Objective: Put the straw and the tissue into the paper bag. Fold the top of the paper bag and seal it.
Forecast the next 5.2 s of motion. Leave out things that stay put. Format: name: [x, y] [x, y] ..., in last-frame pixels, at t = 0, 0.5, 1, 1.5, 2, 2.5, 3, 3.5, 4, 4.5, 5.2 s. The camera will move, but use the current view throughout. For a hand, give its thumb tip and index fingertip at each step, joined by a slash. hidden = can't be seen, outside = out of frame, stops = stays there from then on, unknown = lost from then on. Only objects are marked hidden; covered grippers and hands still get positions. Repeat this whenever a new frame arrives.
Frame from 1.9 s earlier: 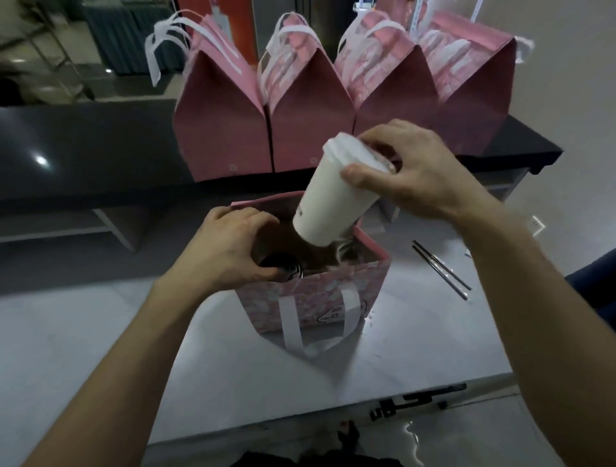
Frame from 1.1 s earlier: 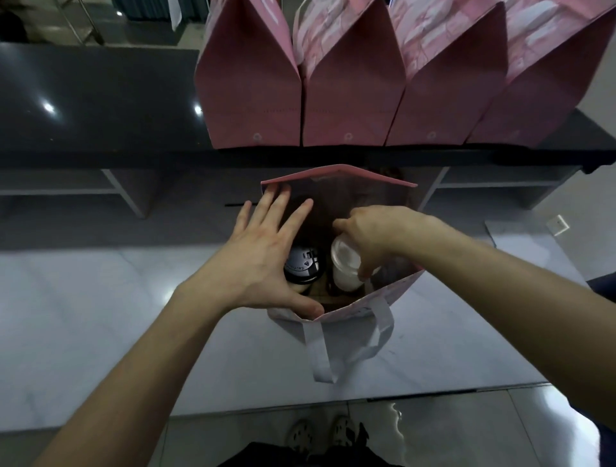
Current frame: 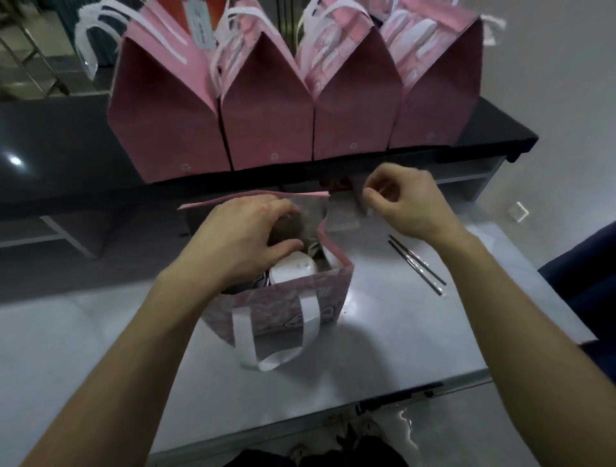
black wrapped straws: [417, 265] [412, 265] [420, 253] [444, 221] [424, 211] [444, 209] [442, 205] [417, 193] [303, 147] hidden hidden
white tissues: [467, 236] [467, 236] [467, 236] [463, 240] [432, 239] [439, 243] [440, 218] [390, 180] [266, 147] hidden hidden
left hand: [306, 241]/[301, 209] [408, 229]/[402, 212] [403, 268]/[403, 271] [448, 258]/[439, 225] [418, 232]/[417, 231] [430, 230]/[431, 228] [422, 217]/[422, 218] [399, 207]/[388, 202] [227, 241]/[217, 214] [237, 274]/[207, 209] [210, 304]/[203, 240]
right hand: [366, 193]/[365, 194] [428, 273]/[427, 273] [464, 248]/[465, 241] [475, 247]/[477, 248] [459, 250]/[455, 252] [455, 220]/[451, 228] [455, 214]/[458, 212] [412, 178]/[411, 182] [294, 138]/[296, 134] [261, 223]/[263, 226] [332, 277]/[329, 246]

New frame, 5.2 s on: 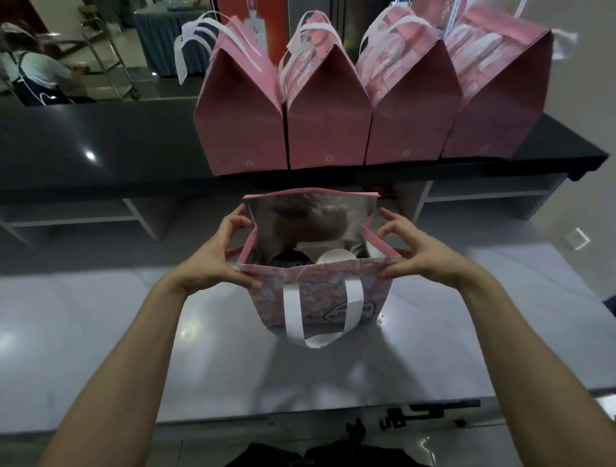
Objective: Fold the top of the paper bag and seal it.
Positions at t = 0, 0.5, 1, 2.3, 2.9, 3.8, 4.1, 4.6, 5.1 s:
pink patterned bag with white handles: [318, 274] [313, 265] [319, 268] [326, 271] [330, 267] [339, 272] [340, 271] [338, 268] [337, 273]
left hand: [263, 286]/[258, 229] [263, 252]/[248, 211] [267, 238]/[265, 225] [280, 238]/[271, 230] [281, 283]/[274, 254] [298, 287]/[295, 269] [297, 286]/[289, 260] [286, 287]/[290, 286] [307, 299]/[300, 268]
right hand: [376, 275]/[375, 245] [356, 240]/[361, 213] [364, 240]/[369, 215] [374, 229]/[376, 228] [343, 232]/[343, 220] [356, 236]/[356, 220] [403, 255]/[412, 247] [400, 289]/[392, 282] [389, 308]/[389, 274]

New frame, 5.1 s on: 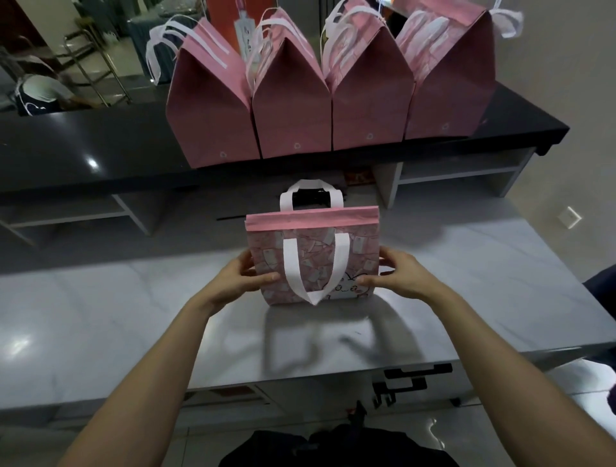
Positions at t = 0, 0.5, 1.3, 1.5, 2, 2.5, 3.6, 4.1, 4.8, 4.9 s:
pink patterned bag with white handles: [314, 255] [321, 255] [344, 261] [342, 263] [338, 272] [335, 271] [326, 272] [317, 275] stops
left hand: [280, 277]/[275, 250] [270, 262]/[280, 245] [310, 310]/[309, 301] [315, 313]/[312, 313] [270, 299]/[279, 294] [276, 245]/[276, 229] [272, 231]/[269, 227] [254, 231]/[255, 228] [291, 355]/[266, 281] [306, 354]/[277, 275]
right hand: [356, 281]/[359, 252] [338, 209]/[328, 191] [384, 307]/[397, 303] [386, 300]/[393, 304] [381, 331]/[401, 342] [367, 230]/[372, 194] [364, 236]/[371, 234] [373, 240]/[379, 243] [338, 354]/[367, 282] [326, 354]/[360, 271]

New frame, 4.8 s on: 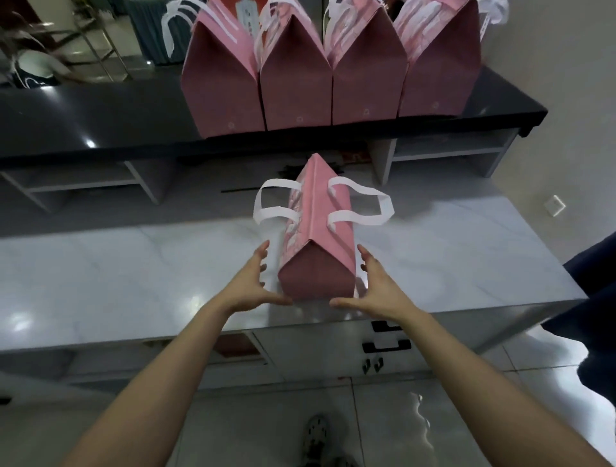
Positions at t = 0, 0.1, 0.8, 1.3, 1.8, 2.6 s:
pink patterned bag with white handles: [317, 234] [317, 233] [138, 202] [95, 104] [130, 91] [151, 85]
left hand: [290, 304]/[269, 243] [303, 303]/[279, 237] [134, 268]/[107, 204] [96, 155]/[49, 83] [122, 128]/[88, 64] [141, 117]/[121, 68]
right hand: [332, 300]/[360, 244] [321, 300]/[353, 234] [141, 272]/[172, 193] [94, 152]/[124, 85] [177, 173]/[197, 151] [206, 213]/[222, 199]

